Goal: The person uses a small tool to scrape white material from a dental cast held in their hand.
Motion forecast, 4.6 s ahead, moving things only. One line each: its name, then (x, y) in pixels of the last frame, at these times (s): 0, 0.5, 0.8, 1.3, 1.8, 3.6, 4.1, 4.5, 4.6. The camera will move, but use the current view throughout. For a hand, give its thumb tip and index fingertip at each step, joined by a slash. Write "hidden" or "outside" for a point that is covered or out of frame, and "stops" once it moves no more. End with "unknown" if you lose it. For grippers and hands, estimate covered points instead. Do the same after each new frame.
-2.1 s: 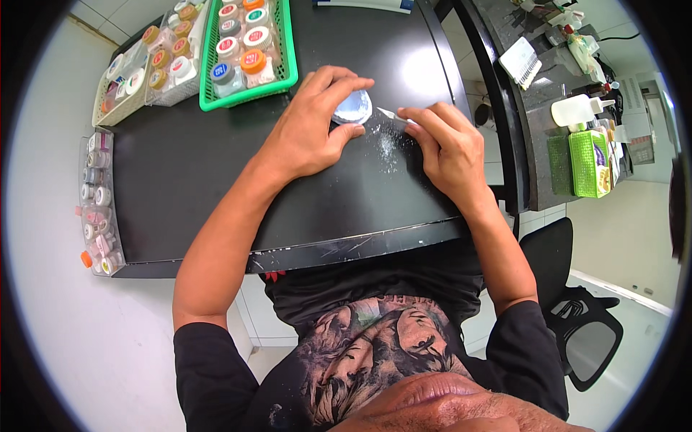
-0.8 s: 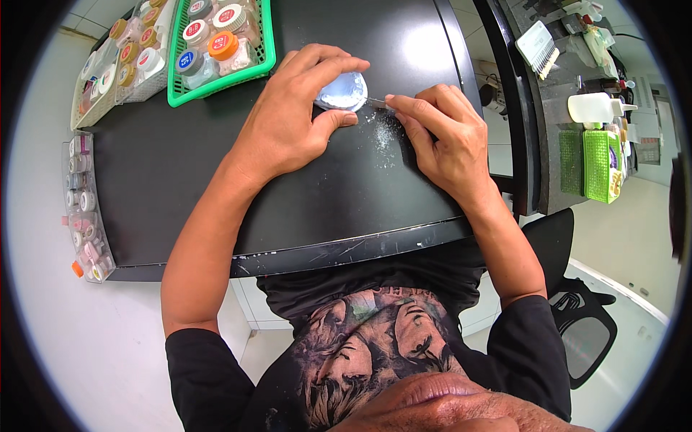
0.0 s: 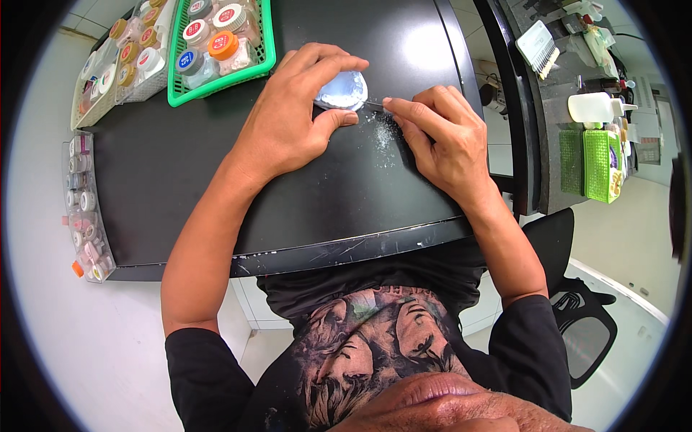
light blue dental cast: (341, 90) (340, 90) (341, 90) (341, 90) (362, 117) (361, 114) (361, 114) hidden hidden
small metal carving knife: (385, 106) (385, 105) (386, 103) (388, 104) (409, 125) hidden (402, 134) stops
right hand: (402, 115)/(390, 104) (402, 115)/(390, 104) (402, 114)/(390, 103) (405, 115)/(392, 104) (425, 133)/(414, 116) unknown

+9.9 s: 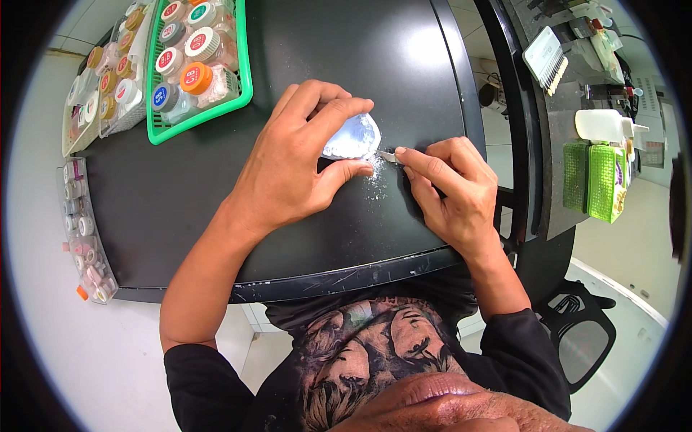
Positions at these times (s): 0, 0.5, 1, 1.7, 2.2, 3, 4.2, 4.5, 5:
light blue dental cast: hidden (339, 119) (340, 130) (344, 134) (346, 135) (348, 137) stops
small metal carving knife: (396, 158) (432, 153) (401, 149) stops
right hand: (416, 170)/(401, 153) (428, 157)/(434, 140) (411, 162)/(410, 144) (407, 163)/(405, 146) stops

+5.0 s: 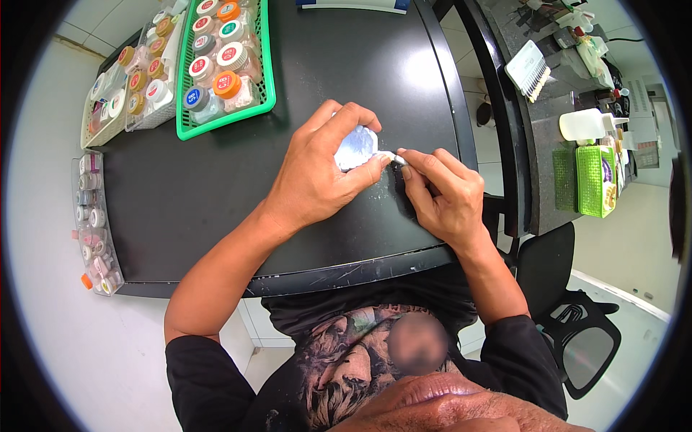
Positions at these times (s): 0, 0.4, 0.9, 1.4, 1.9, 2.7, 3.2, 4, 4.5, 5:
left hand: (383, 161)/(372, 129) (384, 161)/(373, 129) (384, 162)/(373, 130) (385, 161)/(373, 131) (384, 161)/(373, 137) (386, 161)/(373, 138) (386, 160)/(372, 141) stops

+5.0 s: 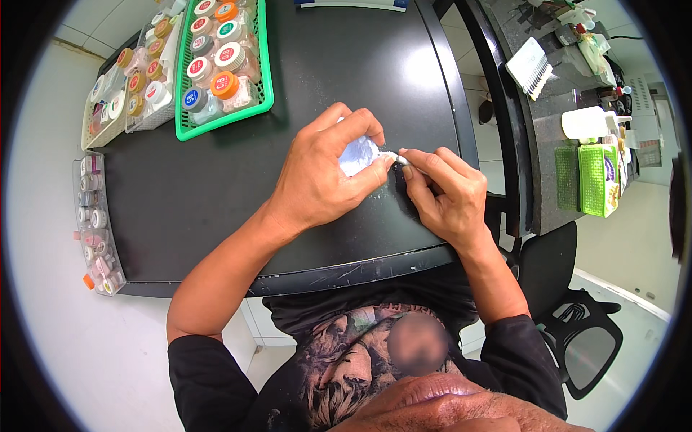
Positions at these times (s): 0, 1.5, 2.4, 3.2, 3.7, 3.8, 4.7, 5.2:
light blue dental cast: (357, 152) (359, 152) (356, 137) (350, 126) (357, 132) stops
small metal carving knife: (401, 160) (404, 158) (401, 159) (411, 149) (406, 154) (405, 155) stops
left hand: (387, 163)/(373, 145) (390, 163)/(374, 141) (372, 162)/(368, 103) (380, 158)/(364, 89) (379, 162)/(367, 93) (378, 157)/(367, 91) (386, 167)/(374, 97) (382, 160)/(372, 100)
right hand: (408, 169)/(405, 154) (409, 167)/(407, 153) (408, 168)/(407, 155) (415, 157)/(418, 147) (411, 163)/(413, 154) (411, 163)/(412, 155) (404, 166)/(405, 154) (406, 165)/(404, 152)

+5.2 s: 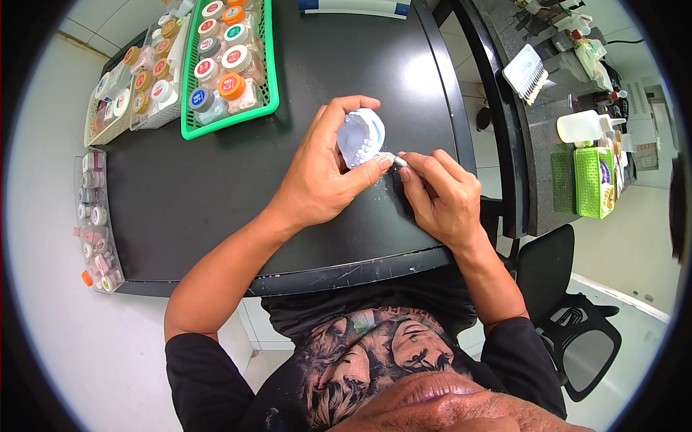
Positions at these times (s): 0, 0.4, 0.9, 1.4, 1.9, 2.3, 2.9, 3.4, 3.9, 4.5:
left hand: (381, 163)/(372, 105) (378, 157)/(371, 111) (383, 163)/(365, 103) (381, 161)/(372, 109) (381, 163)/(373, 112) (379, 161)/(367, 113) (382, 157)/(370, 119) (382, 162)/(372, 117) (382, 160)/(371, 119) (387, 159)/(373, 123)

